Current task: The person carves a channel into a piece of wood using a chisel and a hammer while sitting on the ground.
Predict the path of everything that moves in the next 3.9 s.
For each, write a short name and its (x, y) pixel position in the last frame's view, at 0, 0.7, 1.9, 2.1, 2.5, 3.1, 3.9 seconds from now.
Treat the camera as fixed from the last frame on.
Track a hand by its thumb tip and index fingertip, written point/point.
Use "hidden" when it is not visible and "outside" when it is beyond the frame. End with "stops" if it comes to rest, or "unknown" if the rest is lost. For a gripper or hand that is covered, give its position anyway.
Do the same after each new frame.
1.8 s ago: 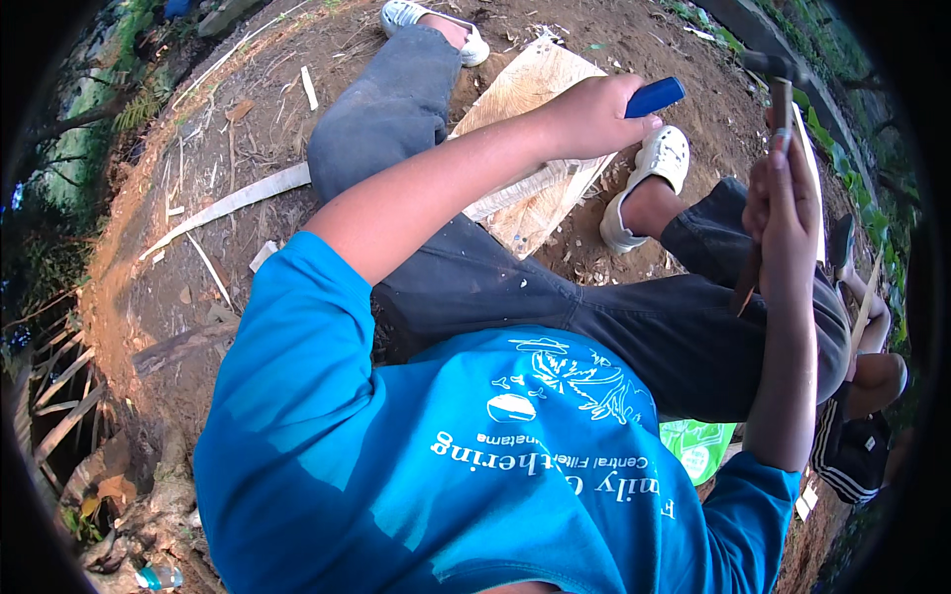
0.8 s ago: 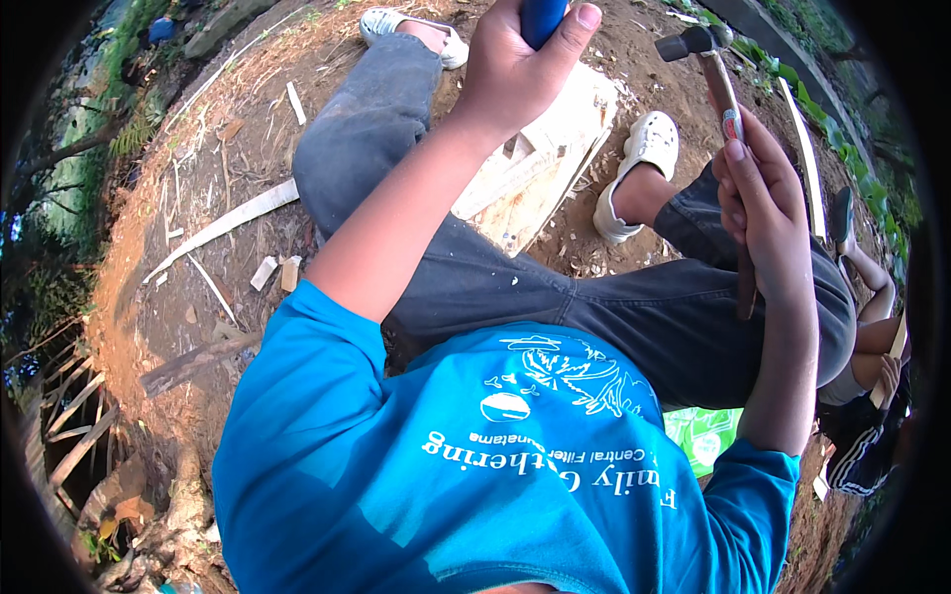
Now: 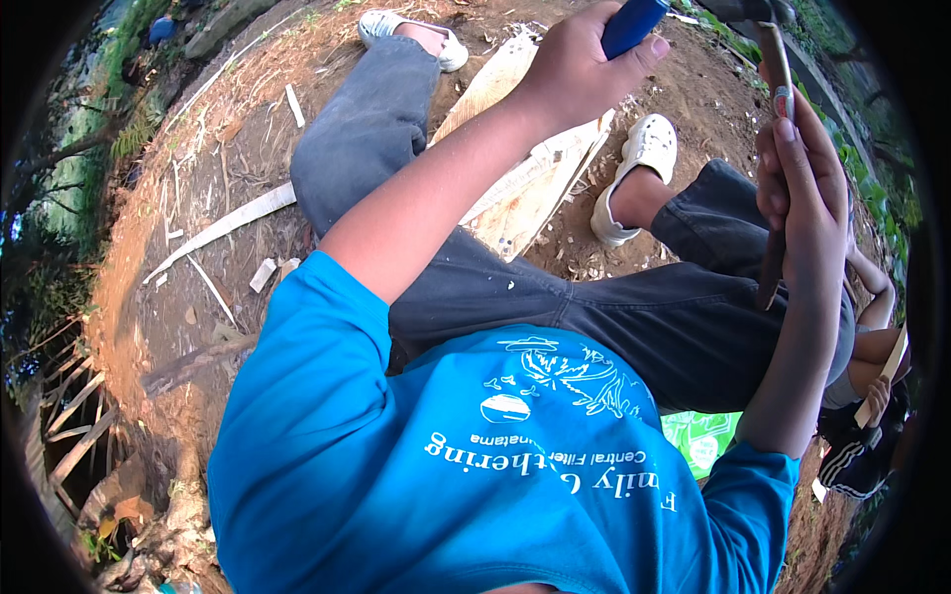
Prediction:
blue-handled chisel: (618, 42) (610, 48) (635, 46) (631, 44) (640, 49) (653, 57) (638, 100)
wooden-handled hammer: (783, 104) (806, 74) (790, 52) (742, 83) (812, 41) (756, 77) (760, 81)
left hand: (664, 43)/(640, 38) (652, 42)/(627, 44) (666, 63)/(646, 48) (666, 64)/(646, 48) (665, 65)/(650, 50) (672, 76)/(660, 55) (657, 117)/(650, 104)
right hand: (783, 122)/(767, 79) (795, 100)/(775, 42) (796, 73)/(779, 40) (767, 90)/(752, 61) (796, 71)/(778, 40) (773, 85)/(764, 60) (763, 95)/(747, 79)

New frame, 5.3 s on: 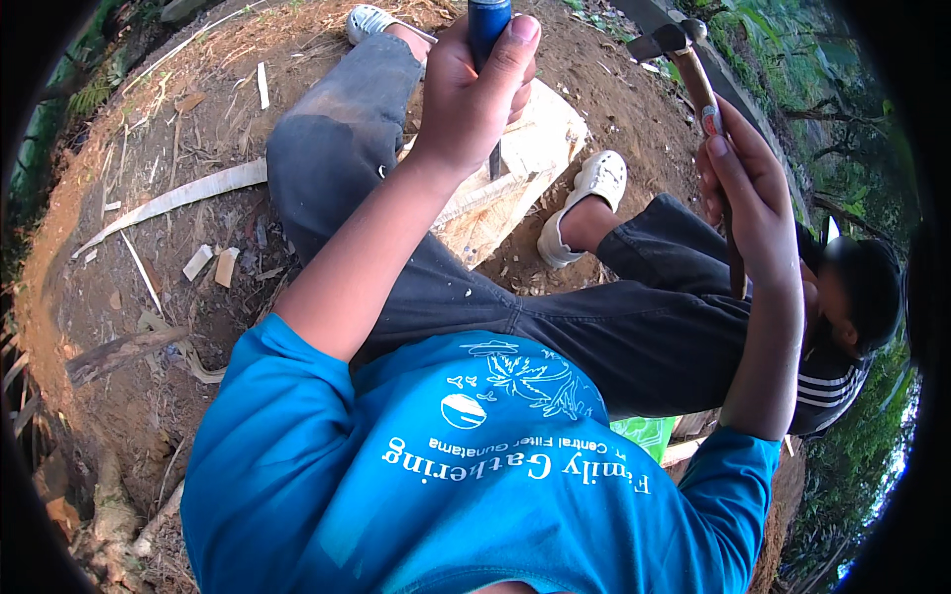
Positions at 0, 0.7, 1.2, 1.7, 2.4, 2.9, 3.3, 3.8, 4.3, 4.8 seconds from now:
blue-handled chisel: (487, 56) (536, 91) (544, 99) (617, 231) (561, 246) (565, 264) (589, 209) (559, 150) (746, 172) (766, 191)
wooden-handled hammer: (710, 119) (720, 45) (753, 63) (771, 188) (643, 184) (640, 262) (661, 123) (683, 214) (813, 277) (801, 271)
left hand: (526, 19)/(512, 58) (585, 93)/(567, 89) (593, 104)/(568, 101) (645, 247)/(626, 215) (520, 229)/(486, 151) (487, 196)/(455, 151) (487, 201)/(462, 140) (473, 173)/(489, 148) (476, 174)/(468, 165) (458, 157)/(456, 150)
right hand: (715, 137)/(701, 95) (721, 87)/(699, 25) (733, 126)/(721, 49) (768, 201)/(761, 154) (597, 228)/(616, 137) (597, 301)/(632, 216) (636, 163)/(624, 88) (582, 88)/(565, 33) (811, 147)/(783, 73) (828, 183)/(806, 105)

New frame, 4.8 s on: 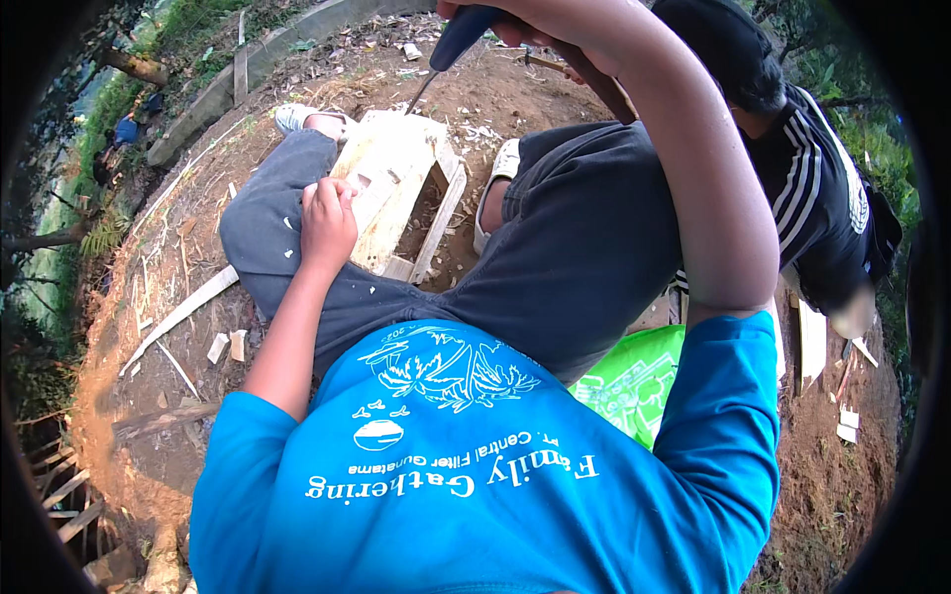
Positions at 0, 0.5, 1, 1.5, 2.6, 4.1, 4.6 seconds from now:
blue-handled chisel: (449, 49) (382, 80) (393, 116) (412, 152) (444, 151) (471, 171) (459, 172)
wooden-handled hammer: (590, 74) (391, 3) (386, 36) (425, 88) (449, 70) (636, 135) (615, 132)
small notched wood block: (357, 186) (339, 168) (379, 206) (376, 209) (355, 217) stops
left hand: (348, 195)/(343, 191) (353, 192)/(335, 178) (377, 238)/(365, 183) (350, 212)/(342, 208) (465, 172)/(442, 151) (471, 187)/(457, 171) (463, 184)/(451, 167)
right hand: outside (376, 31)/outside (406, 70)/(373, 33) (446, 112)/(406, 86) (445, 112)/(445, 62) (618, 154)/(632, 123) (598, 149)/(609, 116)

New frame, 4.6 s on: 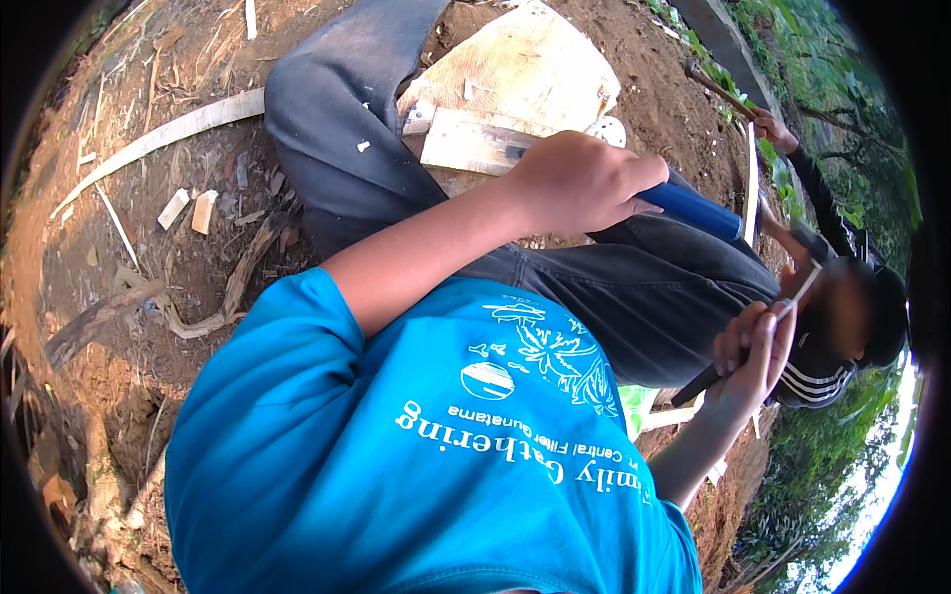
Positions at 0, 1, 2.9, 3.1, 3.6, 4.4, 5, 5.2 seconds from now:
blue-handled chisel: (649, 192) (657, 230) (657, 195) (654, 211) (647, 211) (683, 196) (667, 206) (668, 196)
wooden-handled hammer: (786, 304) (755, 243) (732, 179) (734, 196) (721, 193) (768, 299) (746, 300) (794, 322)
small notched wood block: (484, 146) (484, 146) (528, 150) (527, 160) (540, 175) (514, 161) stops
left hand: (643, 204)/(646, 181) (664, 263)/(644, 215) (480, 187)/(494, 108) (461, 164)/(504, 104) (496, 188)/(527, 98) (678, 211)/(681, 186) (659, 217)/(666, 194) (662, 209)/(663, 183)
right hand: (773, 312)/(786, 274) (722, 304)/(751, 216) (707, 211)/(722, 155) (701, 234)/(724, 169) (697, 231)/(717, 169) (758, 308)/(769, 271) (742, 312)/(758, 273) (782, 328)/(800, 290)

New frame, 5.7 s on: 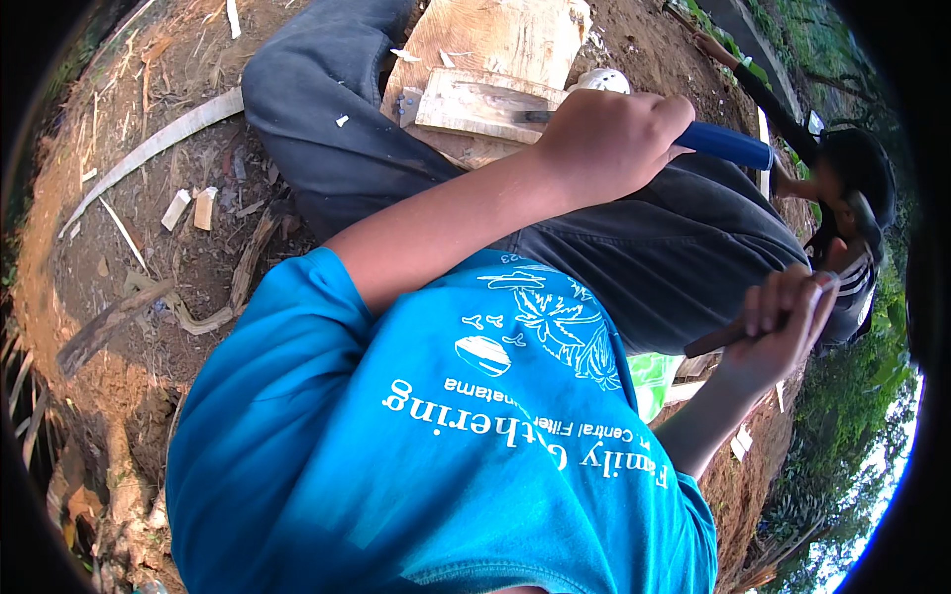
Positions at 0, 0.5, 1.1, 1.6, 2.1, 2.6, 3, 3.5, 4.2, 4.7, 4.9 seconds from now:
blue-handled chisel: (681, 134) (670, 141) (653, 137) (642, 142) (637, 129) (672, 145) (685, 144) (682, 141) (660, 139) (654, 136) (653, 136)
wooden-handled hammer: (826, 282) (805, 263) (746, 250) (733, 242) (754, 245) (804, 262) (826, 284) (810, 273) (773, 250) (742, 243) (771, 257)
left hand: (679, 151)/(669, 125) (662, 151)/(661, 128) (651, 154)/(645, 126) (638, 155)/(634, 128) (654, 158)/(646, 123) (689, 175)/(673, 134) (701, 174)/(681, 131) (685, 162)/(663, 130) (669, 165)/(648, 128) (665, 163)/(640, 127) (663, 167)/(635, 132)
right hand: (812, 280)/(826, 240) (783, 265)/(792, 224) (738, 256)/(746, 214) (728, 251)/(732, 208) (744, 257)/(750, 207) (791, 274)/(803, 229) (822, 300)/(831, 258) (805, 283)/(812, 244) (761, 259)/(770, 221) (741, 253)/(744, 214) (760, 259)/(767, 221)

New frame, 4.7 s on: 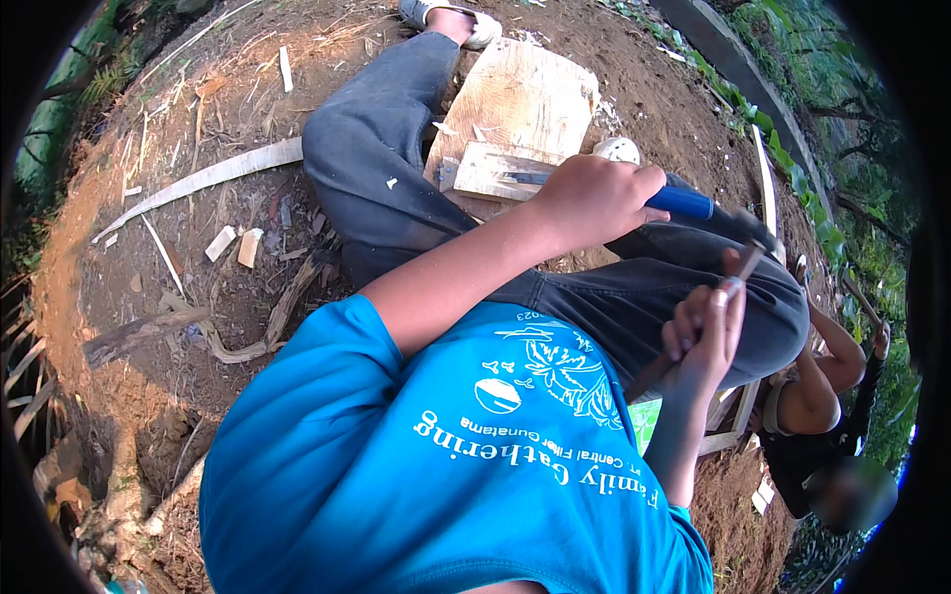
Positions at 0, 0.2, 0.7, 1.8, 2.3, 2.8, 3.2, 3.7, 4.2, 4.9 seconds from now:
blue-handled chisel: (651, 196) (650, 196) (635, 204) (650, 200) (650, 193) (650, 193) (648, 192) (646, 193) (642, 190) (609, 175)
wooden-handled hammer: (734, 281) (762, 289) (733, 283) (721, 289) (728, 286) (771, 281) (765, 269) (725, 265) (738, 266) (745, 254)
left hand: (661, 219)/(639, 189) (660, 223)/(635, 194) (646, 222)/(625, 195) (666, 226)/(650, 194) (662, 213)/(644, 185) (658, 211)/(638, 185) (655, 213)/(634, 188) (653, 209)/(635, 183) (652, 209)/(635, 181) (648, 201)/(630, 172)
right hand: (732, 289)/(736, 255) (750, 291)/(757, 258) (723, 289)/(725, 253) (727, 296)/(729, 262) (724, 293)/(725, 258) (762, 283)/(765, 253) (742, 268)/(738, 237) (731, 273)/(727, 240) (731, 273)/(726, 241) (736, 262)/(729, 219)

